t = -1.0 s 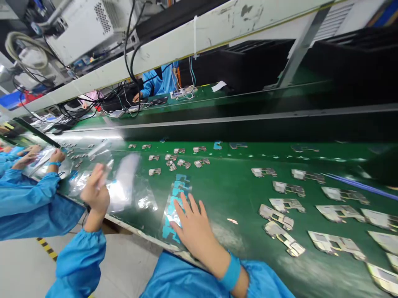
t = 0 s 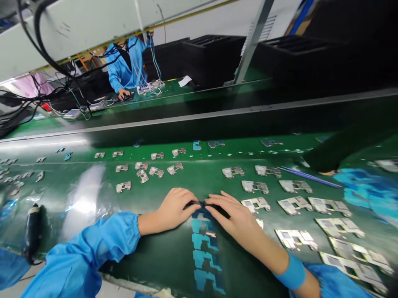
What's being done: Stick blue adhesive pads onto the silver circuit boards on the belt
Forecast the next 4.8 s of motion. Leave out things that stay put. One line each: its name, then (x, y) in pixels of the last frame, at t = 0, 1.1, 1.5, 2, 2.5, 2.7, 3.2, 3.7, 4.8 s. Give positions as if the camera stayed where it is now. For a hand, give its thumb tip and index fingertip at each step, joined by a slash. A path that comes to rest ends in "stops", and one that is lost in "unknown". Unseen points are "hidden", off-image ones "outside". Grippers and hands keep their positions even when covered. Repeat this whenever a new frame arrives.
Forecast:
clear sheet of blue pads: (206, 247) (215, 231) (215, 231) (215, 231) (215, 231) (215, 231) (215, 231) (215, 231) (216, 223)
silver circuit board: (179, 152) (223, 197) (221, 193) (223, 190) (226, 189) (225, 189) (228, 187) (235, 188) (224, 143)
blue adhesive pad: (202, 205) (223, 189) (220, 197) (221, 194) (223, 192) (223, 192) (225, 190) (231, 189) (224, 143)
blue adhesive pad: (169, 213) (169, 213) (169, 213) (169, 213) (169, 213) (169, 213) (169, 213) (169, 213) (219, 211)
left hand: (200, 207)/(198, 205) (215, 206)/(213, 191) (217, 209)/(215, 194) (218, 209)/(215, 195) (218, 210)/(215, 194) (217, 210)/(214, 194) (218, 211)/(215, 195) (219, 210)/(213, 196) (212, 226)/(210, 211)
right hand: (210, 206)/(205, 205) (238, 193)/(241, 199) (231, 200)/(234, 204) (232, 198)/(233, 204) (232, 198)/(233, 205) (232, 200)/(233, 205) (232, 199)/(233, 205) (232, 197)/(237, 201) (238, 212)/(231, 210)

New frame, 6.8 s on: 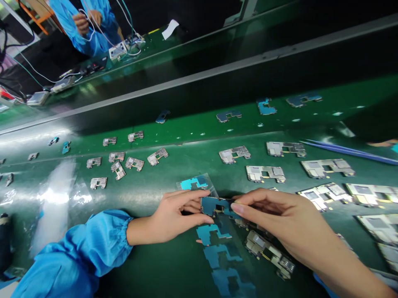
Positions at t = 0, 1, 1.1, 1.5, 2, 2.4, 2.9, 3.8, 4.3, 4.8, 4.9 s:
clear sheet of blue pads: (212, 232) (212, 232) (212, 232) (212, 232) (212, 232) (212, 232) (212, 232) (211, 225) (200, 237) (198, 232) (198, 232)
silver circuit board: (218, 208) (216, 208) (216, 208) (219, 208) (228, 206) (234, 204) (238, 206) (230, 121) stops
silver circuit board: (136, 136) (136, 136) (136, 136) (136, 136) (136, 136) (136, 136) (136, 136) (136, 136) (136, 136) (179, 128) (193, 153)
blue adhesive pad: (217, 205) (216, 206) (216, 206) (218, 207) (223, 205) (229, 204) (234, 205) (230, 121) stops
blue adhesive pad: (210, 232) (210, 232) (210, 232) (210, 232) (210, 232) (210, 232) (210, 232) (209, 202) (221, 197) (225, 187) (230, 181)
left hand: (215, 227)/(213, 194) (215, 231)/(213, 197) (216, 230)/(213, 197) (215, 230)/(213, 200) (216, 226)/(213, 200) (216, 227)/(214, 199) (216, 228)/(215, 201) (208, 198)/(206, 171) (198, 205)/(200, 190) (179, 141)/(174, 131) (190, 160)/(183, 146)
right hand: (231, 206)/(234, 211) (232, 205)/(235, 211) (231, 206)/(235, 211) (231, 205)/(234, 211) (230, 203)/(232, 210) (233, 204)/(233, 210) (229, 201)/(231, 208) (221, 212)/(211, 202) (253, 213)/(247, 212) (261, 198)/(253, 194) (268, 192)/(256, 188)

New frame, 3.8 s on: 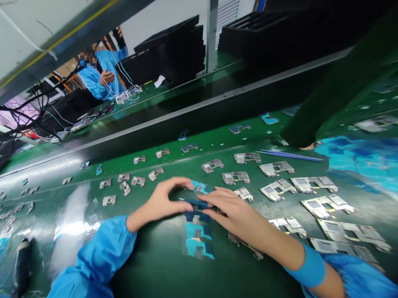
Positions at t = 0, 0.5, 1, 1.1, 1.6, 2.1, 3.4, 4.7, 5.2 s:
clear sheet of blue pads: (198, 219) (192, 230) (189, 227) (189, 227) (189, 227) (189, 227) (189, 227) (185, 233) (193, 209)
silver circuit board: (163, 153) (163, 153) (169, 150) (179, 166) (194, 195) (192, 195) (194, 192) (188, 144) (196, 141)
blue adhesive pad: (198, 204) (200, 197) (203, 188) (207, 183) (201, 192) (197, 196) (195, 193) (188, 144) (196, 141)
blue adhesive pad: (210, 246) (210, 246) (210, 246) (210, 246) (210, 246) (210, 246) (210, 246) (210, 246) (193, 209)
left hand: (192, 197)/(190, 178) (187, 204)/(189, 194) (172, 159)/(168, 153) (179, 172)/(175, 163) (198, 208)/(193, 189) (200, 210)/(196, 191) (201, 211)/(197, 194) (187, 146)/(185, 137) (193, 221)/(196, 209)
right hand: (205, 209)/(198, 202) (215, 200)/(215, 201) (216, 188)/(219, 190) (219, 184)/(220, 185) (213, 192)/(217, 196) (208, 195)/(212, 199) (210, 195)/(213, 201) (202, 252)/(185, 221) (205, 214)/(196, 207)

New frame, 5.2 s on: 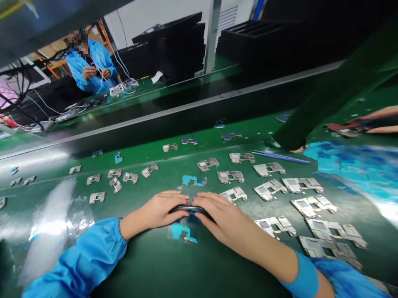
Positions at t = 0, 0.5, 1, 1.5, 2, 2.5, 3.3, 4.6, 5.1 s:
clear sheet of blue pads: (188, 209) (197, 223) (184, 230) stops
silver circuit board: (170, 147) (170, 147) (178, 142) (203, 188) (201, 188) (203, 188) (207, 188) (185, 134) (185, 134)
blue adhesive pad: (188, 209) (200, 208) (217, 166) (204, 187) (201, 190) (202, 189) (204, 190) (185, 134) (185, 134)
left hand: (189, 221)/(192, 208) (188, 257)/(196, 217) (176, 147)/(171, 142) (199, 204)/(195, 188) (199, 205)/(194, 188) (198, 205)/(195, 188) (198, 203)/(195, 189) (184, 165)/(184, 156) (191, 192)/(190, 170)
right hand: (201, 213)/(191, 206) (210, 205)/(205, 209) (232, 175)/(229, 177) (217, 186)/(222, 192) (213, 191)/(219, 194) stops

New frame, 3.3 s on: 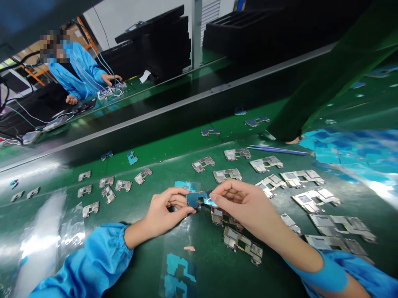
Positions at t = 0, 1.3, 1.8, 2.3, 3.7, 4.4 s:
silver circuit board: (199, 199) (171, 138) stops
silver circuit board: (85, 175) (85, 175) (85, 175) (85, 175) hidden (158, 204)
blue adhesive pad: (198, 199) (171, 138) stops
blue adhesive pad: (184, 185) (184, 185) (184, 185) (181, 190) (186, 189) (184, 194)
left hand: (194, 210)/(190, 194) (177, 168)/(176, 158) (187, 198)/(183, 173) (185, 196)/(184, 178) unknown

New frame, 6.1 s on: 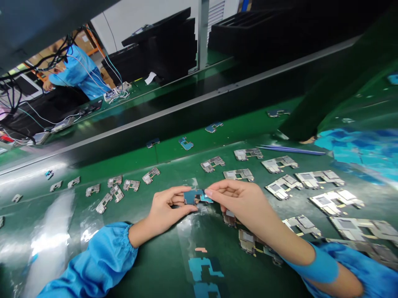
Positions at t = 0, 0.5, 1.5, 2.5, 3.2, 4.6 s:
clear sheet of blue pads: (199, 240) (199, 240) (199, 240) (206, 266) (201, 254) (201, 254)
silver circuit board: (197, 197) (197, 197) (173, 161) (149, 147) stops
silver circuit board: (213, 164) (213, 164) (213, 164) (213, 164) (210, 167) (218, 201)
blue adhesive pad: (195, 196) (195, 196) (172, 160) (149, 147) stops
blue adhesive pad: (203, 267) (203, 267) (203, 267) outside (260, 158) (215, 199)
left hand: (199, 211)/(192, 191) (197, 210)/(191, 190) (171, 170)/(165, 160) outside/(201, 265) (206, 180)/(204, 170) (212, 212)/(209, 193)
right hand: (207, 190)/(208, 196) (207, 190)/(208, 195) (211, 188)/(222, 194) outside (279, 165)/(271, 162) (227, 198)/(231, 203)

